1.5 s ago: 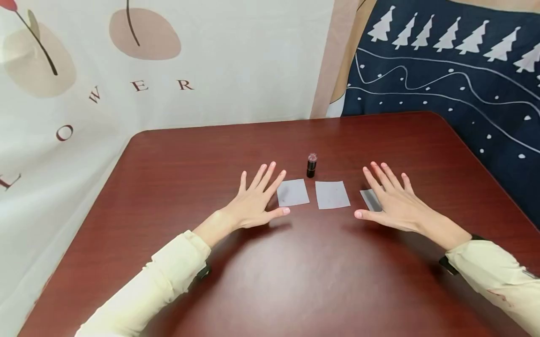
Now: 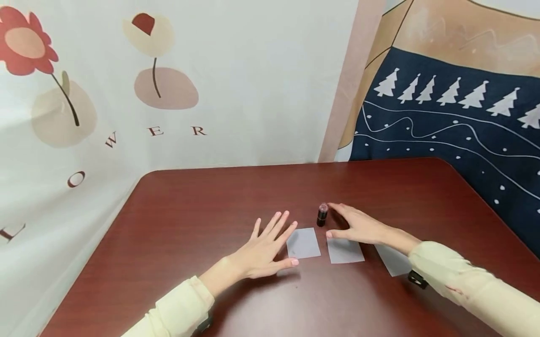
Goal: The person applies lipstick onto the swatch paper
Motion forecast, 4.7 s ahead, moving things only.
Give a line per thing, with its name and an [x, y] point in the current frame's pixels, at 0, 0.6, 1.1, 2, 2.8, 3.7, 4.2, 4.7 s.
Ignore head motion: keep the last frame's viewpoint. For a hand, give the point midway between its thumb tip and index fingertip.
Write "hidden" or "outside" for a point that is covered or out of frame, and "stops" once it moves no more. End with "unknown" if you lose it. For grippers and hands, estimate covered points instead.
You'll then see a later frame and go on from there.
black lipstick tube with red tip: [321, 220] [330, 209] [395, 202] [359, 211] [335, 210] [337, 218] [333, 217] [331, 217]
clear lipstick cap with black band: [323, 211] [318, 205] [266, 196] [309, 207] stops
left hand: [289, 241] [305, 205] [265, 201] [301, 201] [328, 205] [327, 208] [324, 209] [323, 210]
right hand: [323, 220] [321, 212] [379, 214] [348, 220] [333, 215] [331, 224] stops

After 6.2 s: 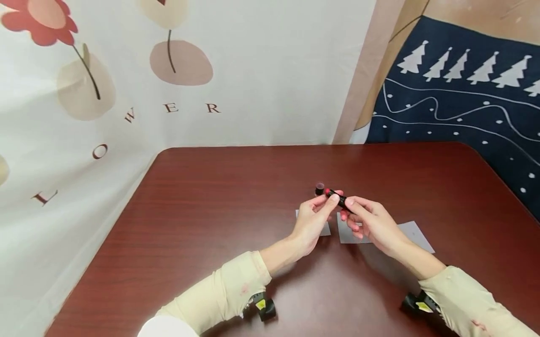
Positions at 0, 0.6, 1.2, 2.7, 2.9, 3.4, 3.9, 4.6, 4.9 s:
black lipstick tube with red tip: [340, 200] [328, 207] [323, 206] [320, 210] [321, 211] [321, 213] [321, 214] stops
left hand: [334, 198] [298, 225] stops
right hand: [337, 207] [320, 211] [313, 207] [313, 212] [314, 213] [314, 215] [314, 218] stops

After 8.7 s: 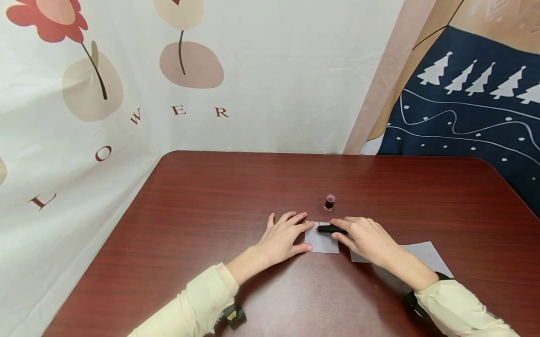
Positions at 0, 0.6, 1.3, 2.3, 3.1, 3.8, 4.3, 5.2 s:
black lipstick tube with red tip: [332, 229] [331, 232] [336, 222] [329, 225] [330, 227] [341, 214] [335, 228] [334, 229]
right hand: [325, 231] [325, 234] [327, 227] [326, 232] [326, 234] [335, 222] [335, 230] [333, 233]

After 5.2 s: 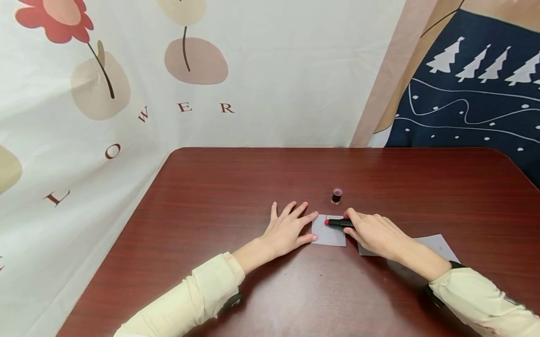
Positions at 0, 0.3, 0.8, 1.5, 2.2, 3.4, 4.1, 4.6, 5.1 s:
black lipstick tube with red tip: [340, 223] [340, 224] [340, 226] [339, 228] [338, 230] [338, 236] [338, 239] stops
right hand: [339, 227] [340, 230] [339, 233] [339, 234] [338, 236] [337, 241] [337, 244] stops

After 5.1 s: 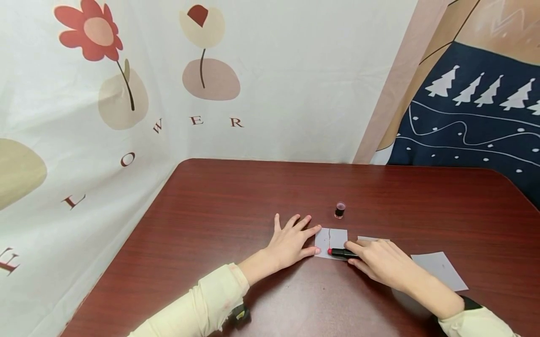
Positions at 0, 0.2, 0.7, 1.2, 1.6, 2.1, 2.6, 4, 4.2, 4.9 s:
black lipstick tube with red tip: [343, 253] [343, 253] [343, 254] [343, 255] [343, 256] [343, 257] [343, 257] [355, 243] [371, 237] [398, 240]
right hand: [341, 259] [341, 259] [341, 259] [342, 261] [343, 261] [342, 262] [343, 263] [349, 247] [365, 242] [393, 243]

